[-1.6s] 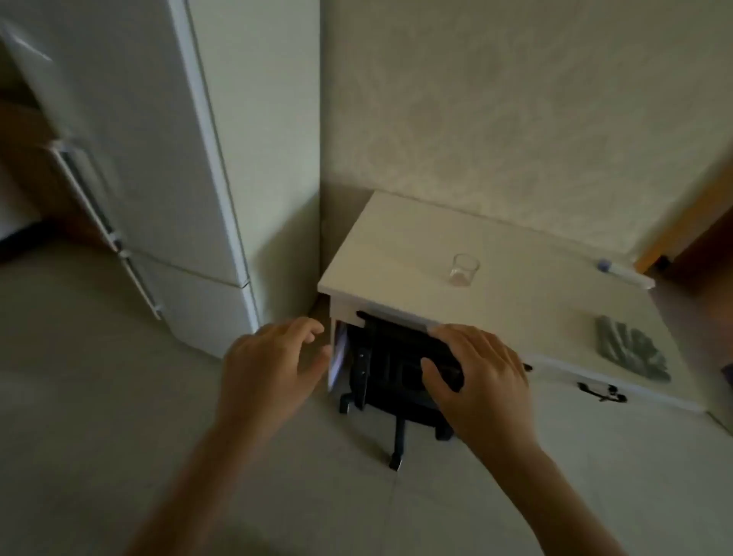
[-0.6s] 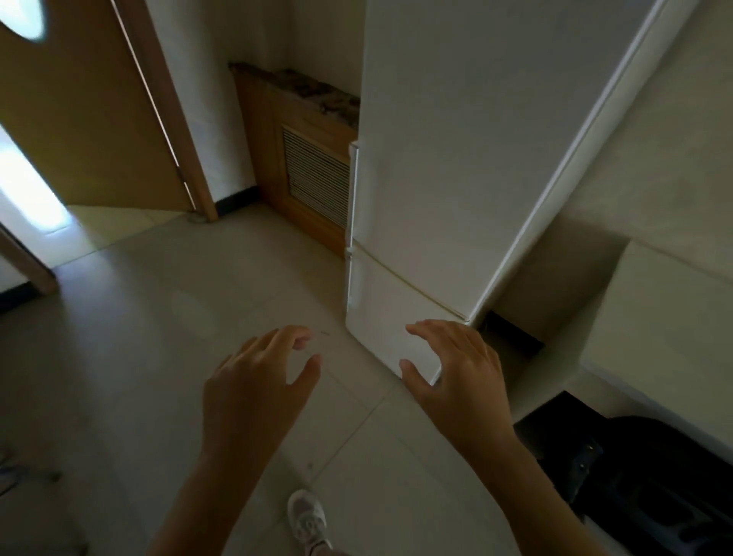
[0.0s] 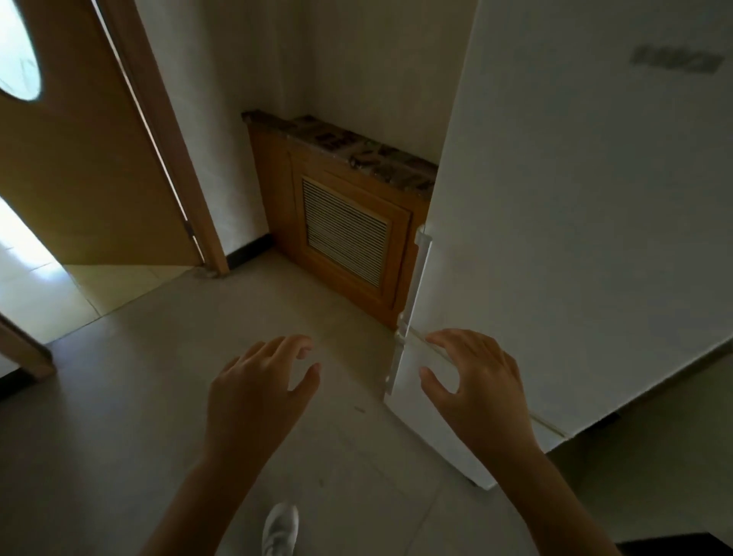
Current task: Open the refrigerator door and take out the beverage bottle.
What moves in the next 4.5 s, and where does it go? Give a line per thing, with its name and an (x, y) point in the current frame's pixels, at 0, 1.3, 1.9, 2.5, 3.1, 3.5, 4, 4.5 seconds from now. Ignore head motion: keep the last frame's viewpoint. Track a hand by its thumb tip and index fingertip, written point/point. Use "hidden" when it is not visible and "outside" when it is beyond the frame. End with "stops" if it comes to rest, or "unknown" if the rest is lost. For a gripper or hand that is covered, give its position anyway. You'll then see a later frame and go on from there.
white upper refrigerator door: (573, 206) (593, 167) (561, 156) (537, 156) (525, 221) (660, 331) outside (707, 298)
clear bottle of dark red drink: hidden hidden hidden hidden (446, 180) (446, 180) (519, 271) (497, 250)
white bottle cap: hidden hidden hidden hidden (485, 142) (485, 142) (590, 238) (555, 218)
left hand: (316, 367)/(311, 351) (424, 181)/(434, 163) (443, 164)/(455, 153) (429, 153)/(441, 154) (378, 235)/(409, 230) (468, 302)/(539, 209) (546, 369)/(689, 310) (532, 334)/(619, 276)
right hand: (425, 371)/(431, 340) (417, 233)/(434, 228) (419, 230)/(423, 240) (413, 248)/(412, 253) (373, 329)/(417, 333) (408, 408)/(458, 488) (484, 488)/outside (459, 484)/(498, 548)

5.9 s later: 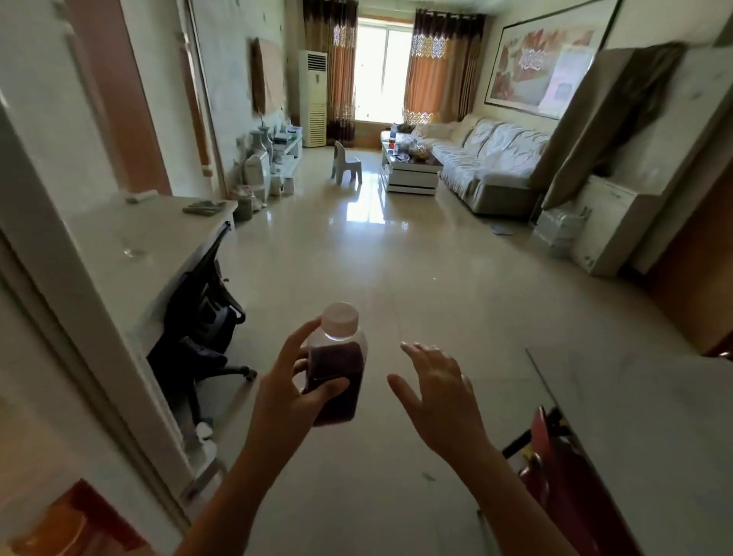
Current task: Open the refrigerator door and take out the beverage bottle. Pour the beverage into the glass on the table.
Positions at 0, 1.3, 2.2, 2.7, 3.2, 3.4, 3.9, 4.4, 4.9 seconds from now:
clear bottle of dark red drink: (336, 369) (316, 220) (221, 193) (172, 198) (141, 198) (131, 199) (128, 197) (133, 191) (133, 187)
white bottle cap: (340, 319) (312, 199) (212, 176) (161, 181) (130, 180) (119, 180) (114, 175) stops
left hand: (344, 386)/(321, 322) (318, 239)/(302, 209) (227, 198)/(204, 180) (180, 202)/(157, 183) (151, 202)/(123, 185) (141, 200)/(111, 186) (136, 195)/(108, 183) (142, 189)/(115, 178) (141, 185)/(115, 173)
right hand: (392, 374)/(404, 340) (345, 227)/(340, 217) (236, 188)/(226, 184) (185, 188)/(172, 184) (139, 175)/(123, 169) (123, 171)/(106, 167) (107, 173)/(108, 177) (116, 168)/(113, 172) (111, 166)/(108, 172)

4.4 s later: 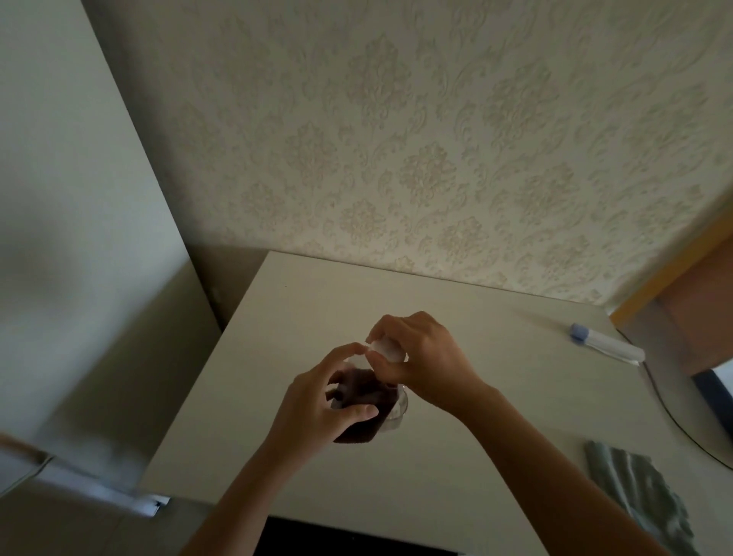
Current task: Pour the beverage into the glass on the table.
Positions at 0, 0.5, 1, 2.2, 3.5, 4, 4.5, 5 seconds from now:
clear bottle of dark red drink: (365, 397) (365, 396) (354, 407) (342, 406) (331, 410) (329, 400) (342, 385) (347, 391)
white bottle cap: (387, 350) (382, 342) (377, 361) (420, 401) hidden hidden (424, 441) (424, 441)
small clear drinking glass: (394, 409) (394, 409) (394, 409) (394, 409) (394, 409) (383, 399) (397, 384) (400, 385)
left hand: (380, 413)/(367, 351) (384, 410)/(369, 349) (369, 421)/(359, 362) (353, 426)/(345, 372) (338, 432)/(331, 381) (333, 420)/(333, 370) (342, 395)/(352, 346) (346, 400)/(364, 353)
right hand: (366, 348)/(373, 341) (365, 337)/(381, 331) (377, 363)/(360, 356) (410, 410)/(417, 388) (374, 435)/(390, 375) (377, 424)/(383, 377) (396, 411)/(393, 357) (401, 413)/(395, 356)

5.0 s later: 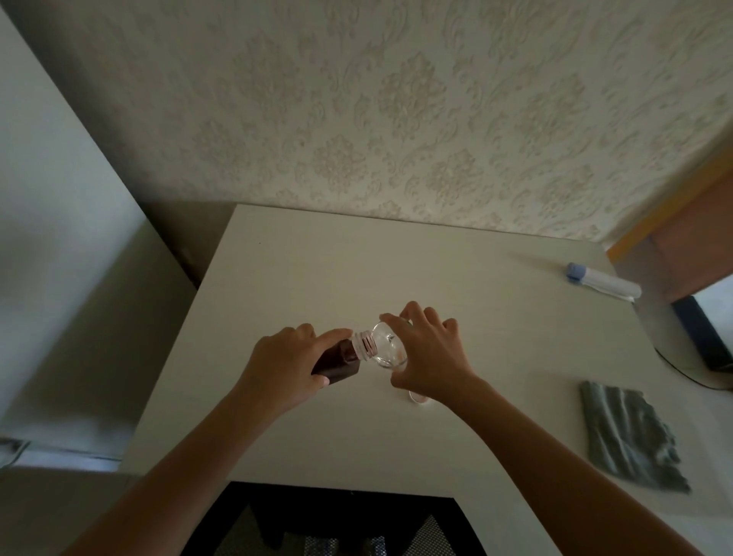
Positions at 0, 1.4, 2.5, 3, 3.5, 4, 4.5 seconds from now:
small clear drinking glass: (391, 346) (389, 350) (400, 333) (405, 345) (405, 349) stops
left hand: (332, 368)/(348, 317) (332, 371)/(356, 324) (347, 371)/(332, 328) (347, 374)/(334, 335) (345, 380)/(332, 339) stops
right hand: (393, 376)/(384, 316) (394, 375)/(382, 319) (380, 347)/(404, 306) (389, 360)/(407, 321) (391, 366)/(408, 326) (387, 381)/(426, 320) (410, 401)/(417, 381)

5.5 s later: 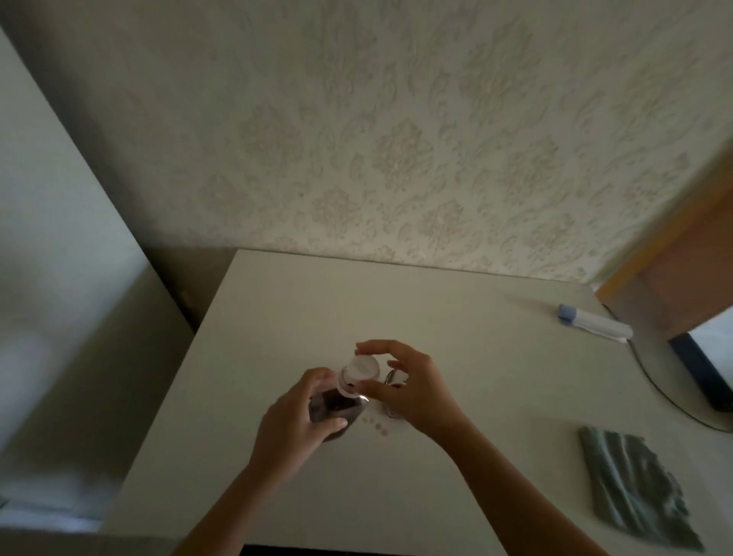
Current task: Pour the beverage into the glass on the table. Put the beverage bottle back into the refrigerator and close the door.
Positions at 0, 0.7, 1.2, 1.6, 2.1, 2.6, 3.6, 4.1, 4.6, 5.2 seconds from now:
clear bottle of dark red drink: (340, 406) (343, 422) (345, 429) (350, 442) (340, 437) (335, 415) outside hidden hidden hidden
white bottle cap: (362, 370) (375, 378) (373, 384) (373, 394) (370, 370) (354, 356) outside hidden hidden hidden
left hand: (347, 422)/(333, 376) (360, 437)/(349, 363) (364, 441)/(354, 373) (368, 452)/(368, 381) (368, 435)/(350, 363) (363, 419)/(338, 353) outside unknown
right hand: (353, 382)/(358, 347) (383, 386)/(348, 360) (368, 387)/(354, 342) (359, 388)/(364, 369) (352, 361)/(349, 338) (355, 331)/(341, 328) outside unknown

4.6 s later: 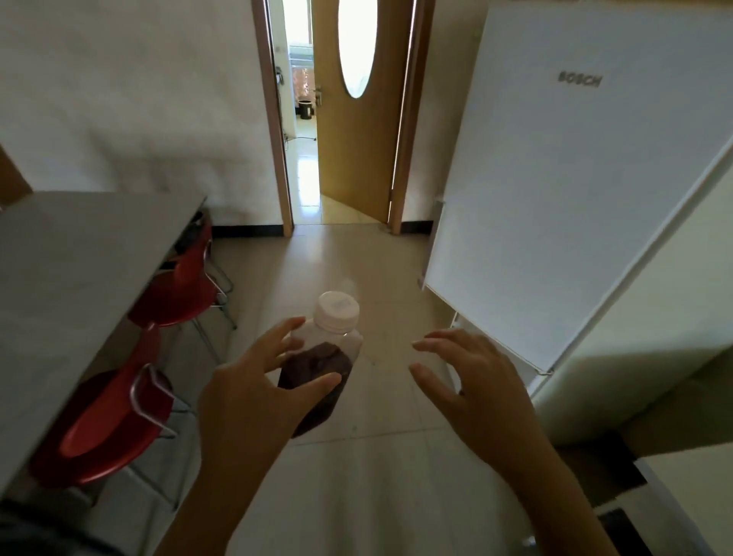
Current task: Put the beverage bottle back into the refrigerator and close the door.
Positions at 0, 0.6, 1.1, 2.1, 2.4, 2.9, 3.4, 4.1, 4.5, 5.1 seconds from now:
white upper refrigerator door: (561, 189) (561, 189) (561, 189) (561, 189) (561, 189) (561, 189) (504, 165) (510, 174) (512, 171) (526, 162)
clear bottle of dark red drink: (317, 370) (259, 215) (286, 157) (416, 124) (449, 117) (488, 107) (514, 121) (509, 146) stops
white bottle cap: (337, 311) (261, 167) (288, 118) (424, 98) (459, 99) (503, 94) (536, 108) (523, 136) (522, 120) (522, 120)
left hand: (342, 383)/(303, 310) (265, 207)/(248, 185) (286, 148)/(281, 129) (413, 129)/(421, 109) (443, 120)/(463, 110) (484, 118)/(505, 99) (515, 126)/(546, 115) (515, 147)/(530, 141) (509, 127)/(514, 120) (457, 110)/(493, 78)
right hand: (410, 364)/(410, 342) (301, 201)/(305, 198) (309, 148)/(316, 150) (425, 128)/(433, 129) (455, 141)/(463, 143) (469, 143)/(480, 141) (477, 140)/(484, 143) (481, 151)/(485, 153) (474, 152)/(478, 151) (445, 163)/(451, 155)

